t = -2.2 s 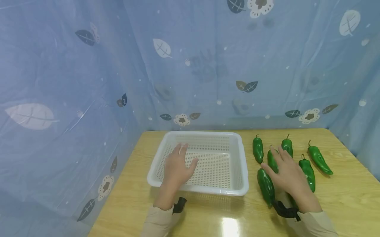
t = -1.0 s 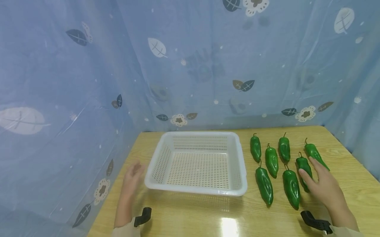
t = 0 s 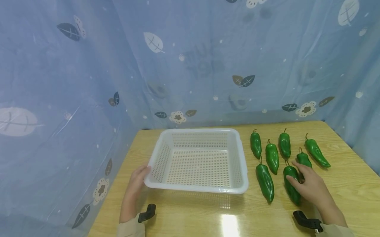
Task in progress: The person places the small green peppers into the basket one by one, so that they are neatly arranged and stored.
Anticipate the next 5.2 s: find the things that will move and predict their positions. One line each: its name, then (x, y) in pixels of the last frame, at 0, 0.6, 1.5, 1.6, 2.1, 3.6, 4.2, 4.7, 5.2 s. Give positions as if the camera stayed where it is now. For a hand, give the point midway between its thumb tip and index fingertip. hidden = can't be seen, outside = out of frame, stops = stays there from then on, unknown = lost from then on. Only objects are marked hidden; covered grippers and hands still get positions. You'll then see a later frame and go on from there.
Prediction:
green pepper: (292, 184) (292, 184) (292, 184) (292, 184) (292, 184) (294, 186) (292, 182) (287, 175) (276, 165)
right hand: (292, 171) (288, 172) (287, 171) (287, 171) (285, 173) (290, 173) (290, 168) (284, 160) (275, 152)

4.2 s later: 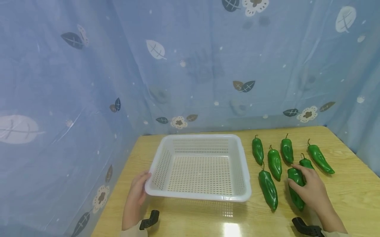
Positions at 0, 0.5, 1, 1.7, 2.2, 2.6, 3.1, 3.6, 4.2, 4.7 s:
green pepper: (296, 188) (291, 181) (279, 170) (263, 162) (247, 156) (234, 152) (219, 149) (202, 154) (189, 159) (184, 161)
right hand: (293, 173) (287, 166) (278, 157) (260, 148) (242, 142) (229, 138) (213, 138) (196, 142) (184, 148) (178, 152)

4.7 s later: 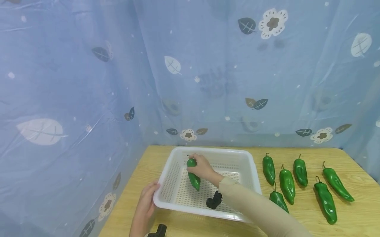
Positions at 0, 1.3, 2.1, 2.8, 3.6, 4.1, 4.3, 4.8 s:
green pepper: (194, 174) (185, 184) (183, 188) stops
right hand: (188, 164) (181, 176) (179, 179) (177, 180) (177, 179) (181, 172) (184, 168) (192, 158)

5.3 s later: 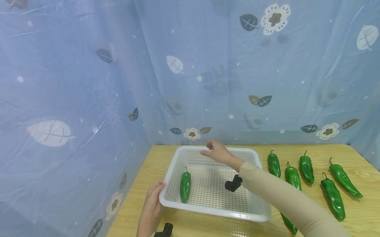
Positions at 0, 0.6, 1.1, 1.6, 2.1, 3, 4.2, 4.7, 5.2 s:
green pepper: (344, 180) (344, 180) (344, 180) (344, 180) (344, 180) (344, 177) (342, 177) (345, 172) (339, 163)
right hand: (204, 148) (227, 137) (259, 133) (293, 134) (326, 148) (335, 162) (333, 167) (337, 159) (331, 149)

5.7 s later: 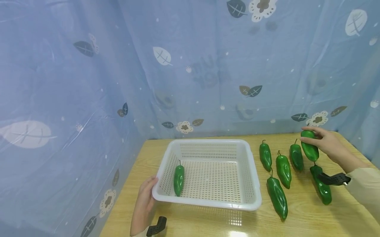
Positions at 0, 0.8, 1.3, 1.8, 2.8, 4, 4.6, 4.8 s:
green pepper: (309, 145) (277, 143) (262, 143) (253, 145) (233, 146) (203, 157) (197, 162) (196, 163)
right hand: (303, 133) (269, 132) (255, 131) (246, 133) (226, 134) (195, 148) (189, 155) (188, 156)

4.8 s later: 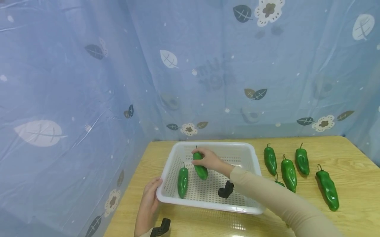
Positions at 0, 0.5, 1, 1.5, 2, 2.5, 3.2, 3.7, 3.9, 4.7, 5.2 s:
green pepper: (200, 165) (198, 171) (197, 174) (196, 176) (194, 179) stops
right hand: (192, 158) (191, 165) (189, 168) (189, 170) (187, 173) (187, 174) (187, 173) (186, 173) (186, 173) (195, 157) (201, 148)

